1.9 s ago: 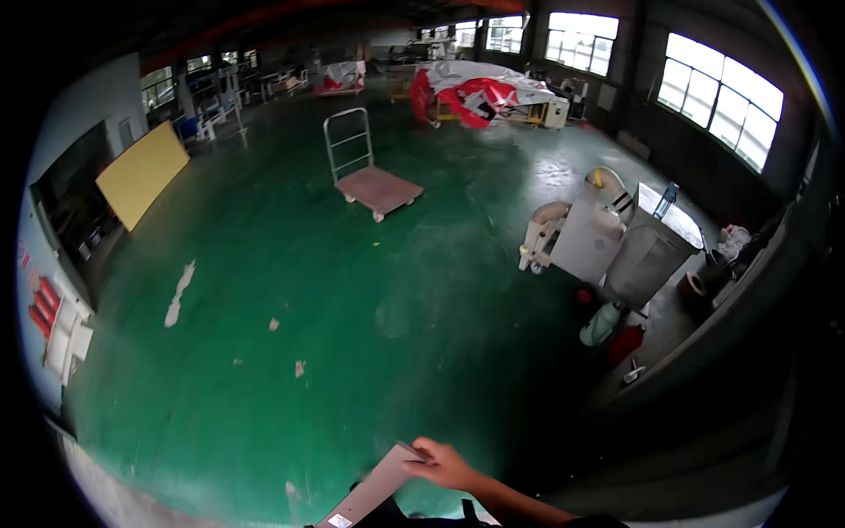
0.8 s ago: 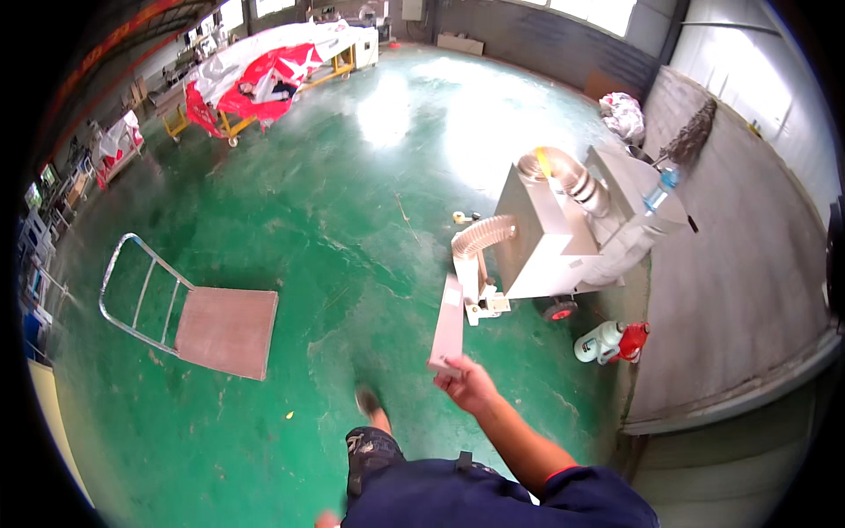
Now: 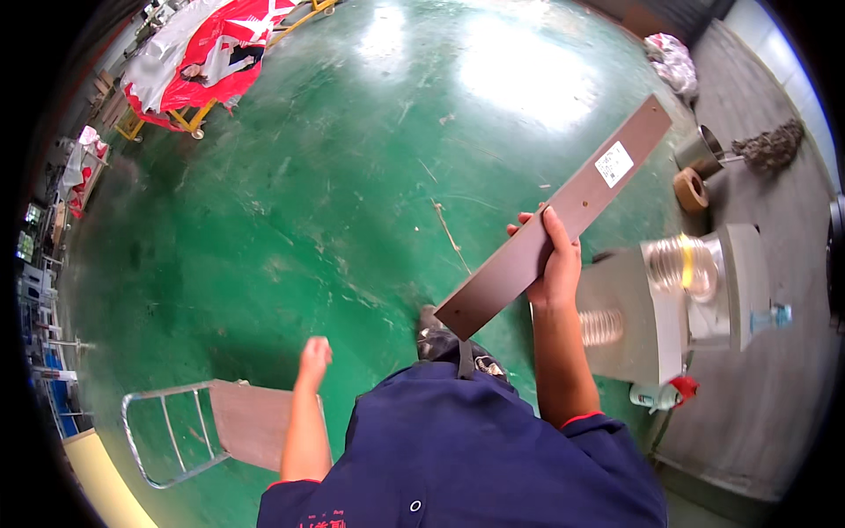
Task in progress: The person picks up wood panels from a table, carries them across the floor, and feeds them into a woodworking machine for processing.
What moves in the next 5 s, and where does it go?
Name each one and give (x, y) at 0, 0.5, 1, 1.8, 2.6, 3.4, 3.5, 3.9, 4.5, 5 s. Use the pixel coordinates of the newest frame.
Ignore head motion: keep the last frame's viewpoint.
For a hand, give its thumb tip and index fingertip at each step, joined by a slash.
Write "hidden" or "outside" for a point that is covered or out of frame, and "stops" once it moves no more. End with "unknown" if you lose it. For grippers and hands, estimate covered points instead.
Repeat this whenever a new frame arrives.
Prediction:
narrow wood panel with white label: (561, 218) (471, 53) (458, 14) outside outside outside outside outside outside outside
left hand: (327, 340)/(329, 344) (316, 282)/(319, 290) (400, 5)/(395, 10) outside outside/(370, 4) outside outside outside outside outside
right hand: (554, 211)/(545, 208) (476, 40)/(472, 47) (454, 8)/(456, 14) outside outside outside outside outside outside outside

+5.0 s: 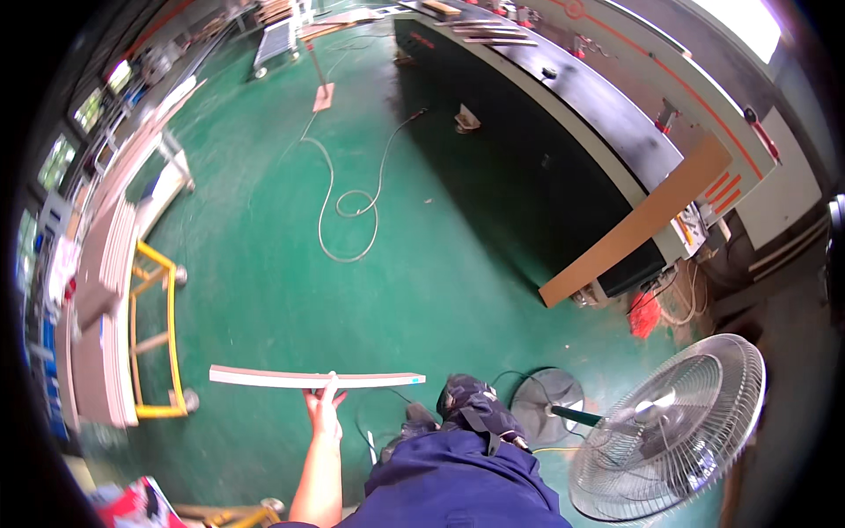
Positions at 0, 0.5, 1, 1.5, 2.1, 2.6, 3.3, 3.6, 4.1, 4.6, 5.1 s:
narrow wood panel with white label: (317, 380) (266, 247) (327, 172) (386, 104) (398, 62) (402, 62) (401, 57) (409, 50) hidden hidden hidden
short narrow wood panel with drilled holes and label: hidden (480, 29) (480, 29) (480, 29) (480, 29) (480, 29) (482, 25) (481, 19) outside stops
left hand: (332, 378)/(312, 371) (285, 252)/(264, 244) (328, 184)/(318, 180) (363, 108)/(364, 115) (387, 59)/(386, 63) (389, 55)/(386, 58) (392, 52)/(389, 57) (403, 45)/(401, 50) (410, 31)/(410, 37) stops
right hand: (535, 470)/(532, 473) (495, 290)/(493, 292) (455, 176)/(456, 178) (453, 117)/(452, 119) (439, 62)/(442, 69) (449, 31)/(451, 35) (466, 31)/(479, 33) (481, 21)/(490, 22) outside outside outside

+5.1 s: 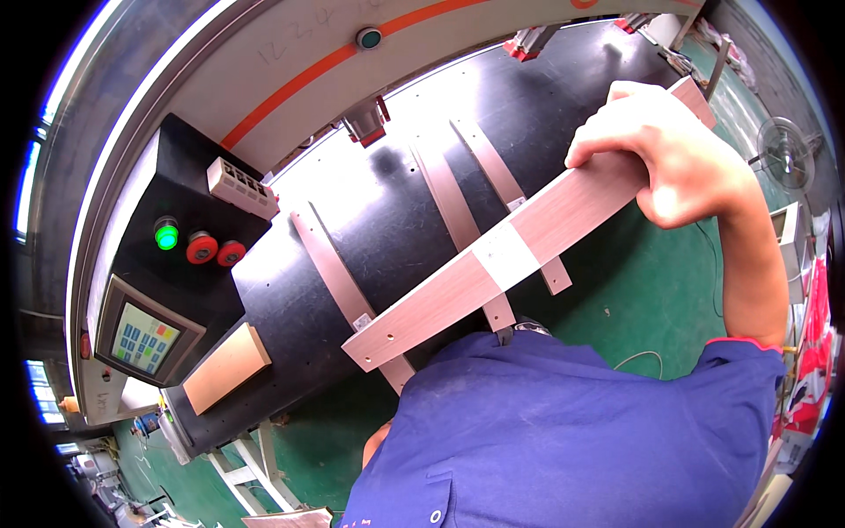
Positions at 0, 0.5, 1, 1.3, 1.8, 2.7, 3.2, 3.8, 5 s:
short narrow wood panel with drilled holes and label: (528, 238) (523, 237) (509, 240) (509, 236) (506, 234) (515, 221) (498, 204) (498, 227) (410, 266)
left hand: (401, 429)/(403, 425) (404, 428)/(407, 425) (410, 422)/(410, 415) (412, 421)/(412, 416) (414, 423)/(411, 414) (412, 416)/(405, 412) (406, 423)/(402, 422) (415, 424)/(412, 426) (431, 428)/(431, 434)
right hand: (651, 178)/(596, 162) (650, 187)/(595, 159) (647, 187)/(591, 155) (643, 183)/(587, 150) (640, 186)/(590, 153) (633, 176)/(580, 151) (585, 174)/(548, 153) (579, 191)/(537, 168) (442, 307)/(446, 273)

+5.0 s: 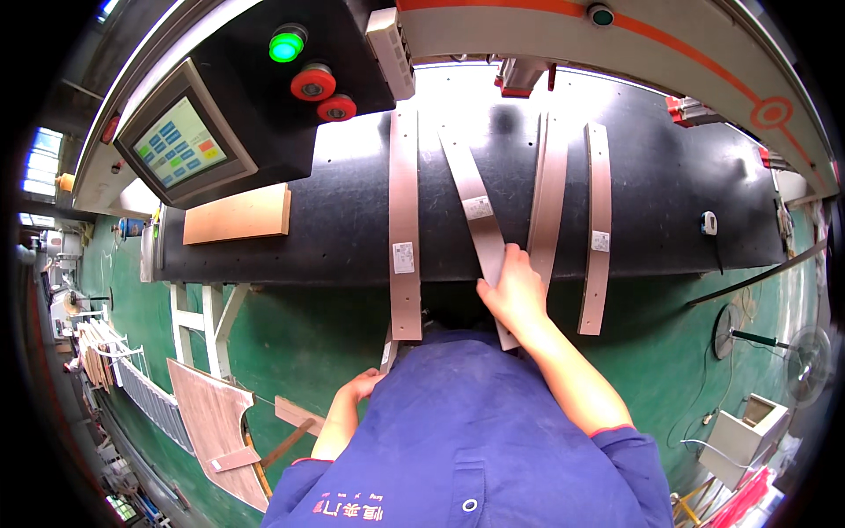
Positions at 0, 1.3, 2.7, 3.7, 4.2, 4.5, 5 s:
short narrow wood panel with drilled holes and label: (483, 227) (460, 216) stops
narrow wood panel with drilled holes and label: (549, 205) (568, 222) (565, 236) (571, 228) stops
left hand: (391, 376)/(385, 379) (393, 395)/(388, 394) (394, 388)/(382, 374) (384, 381)/(382, 379) (389, 378)/(390, 375) (389, 377)/(391, 374) (380, 377)/(382, 374)
right hand: (485, 281)/(509, 254) (547, 281)/(575, 267) (553, 283)/(551, 279) (503, 281)/(532, 253) (515, 283)/(535, 258) (514, 281)/(532, 262) (511, 281)/(528, 263)

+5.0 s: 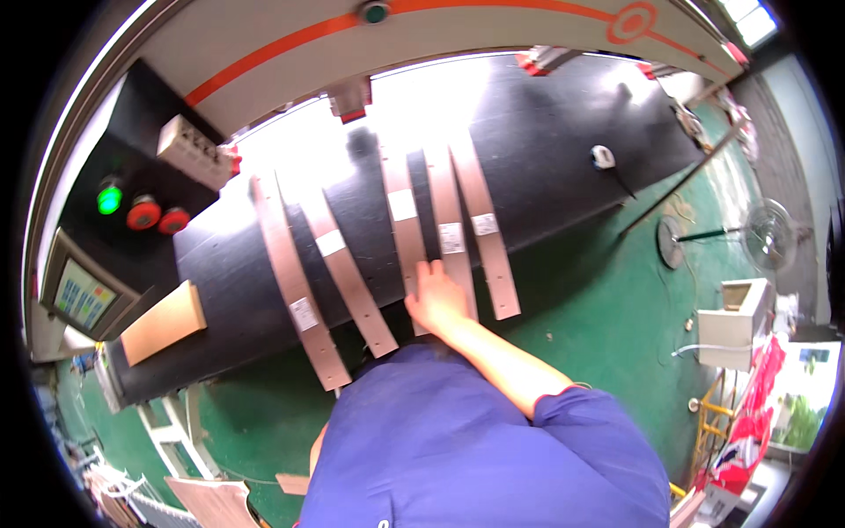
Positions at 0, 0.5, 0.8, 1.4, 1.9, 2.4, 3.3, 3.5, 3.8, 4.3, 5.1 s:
narrow wood panel with drilled holes and label: (449, 224) (449, 224) (449, 224) (449, 225) (456, 223) (452, 220) (465, 227) (461, 271) (444, 302) (471, 283) (529, 243)
right hand: (413, 296)/(423, 273) (418, 293)/(428, 263) (435, 283)/(447, 254) (450, 286)/(458, 256) (473, 272)/(476, 244) (455, 284)/(466, 251) (540, 281)/(500, 254) (562, 312)/(512, 287) (562, 337)/(504, 313) (567, 339)/(524, 313) (531, 288)/(527, 256)

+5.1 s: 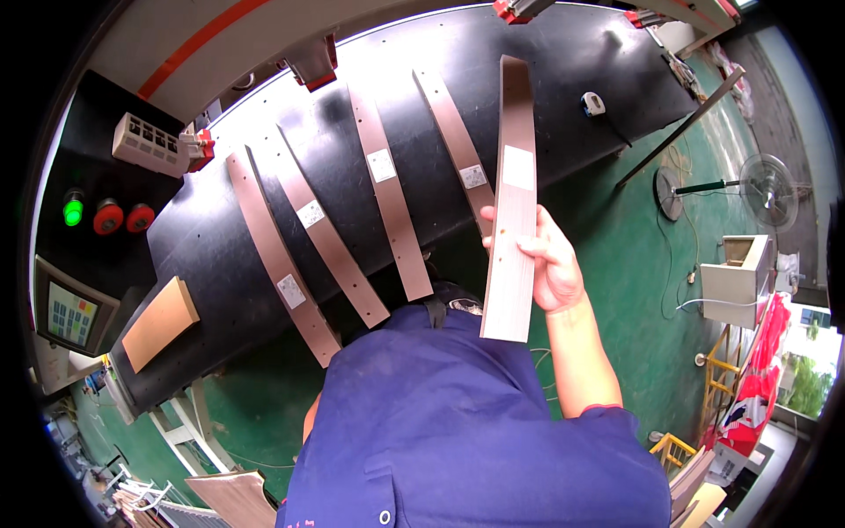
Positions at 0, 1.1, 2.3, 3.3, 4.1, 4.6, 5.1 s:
narrow wood panel with white label: hidden hidden (339, 368) (344, 380) (347, 391) (349, 386) (354, 386)
narrow wood panel with drilled holes and label: (516, 191) (475, 189) (446, 190) (424, 169) (424, 169) (424, 169) hidden
narrow wood panel with drilled holes and label: (388, 189) (388, 189) (388, 189) (386, 187) (381, 221) (401, 192) (420, 170)
left hand: (334, 403)/(336, 400) (336, 399)/(336, 397) (354, 390)/(347, 390) (362, 404)/(355, 400) (357, 423)/(360, 416) (369, 415)/(368, 415) (376, 421)/(375, 425)
right hand: (523, 241)/(516, 206) (449, 233)/(483, 198) (463, 234)/(459, 210) (398, 243)/(410, 202) (409, 229)/(397, 232) (416, 240)/(440, 213) (425, 231)/(452, 206)

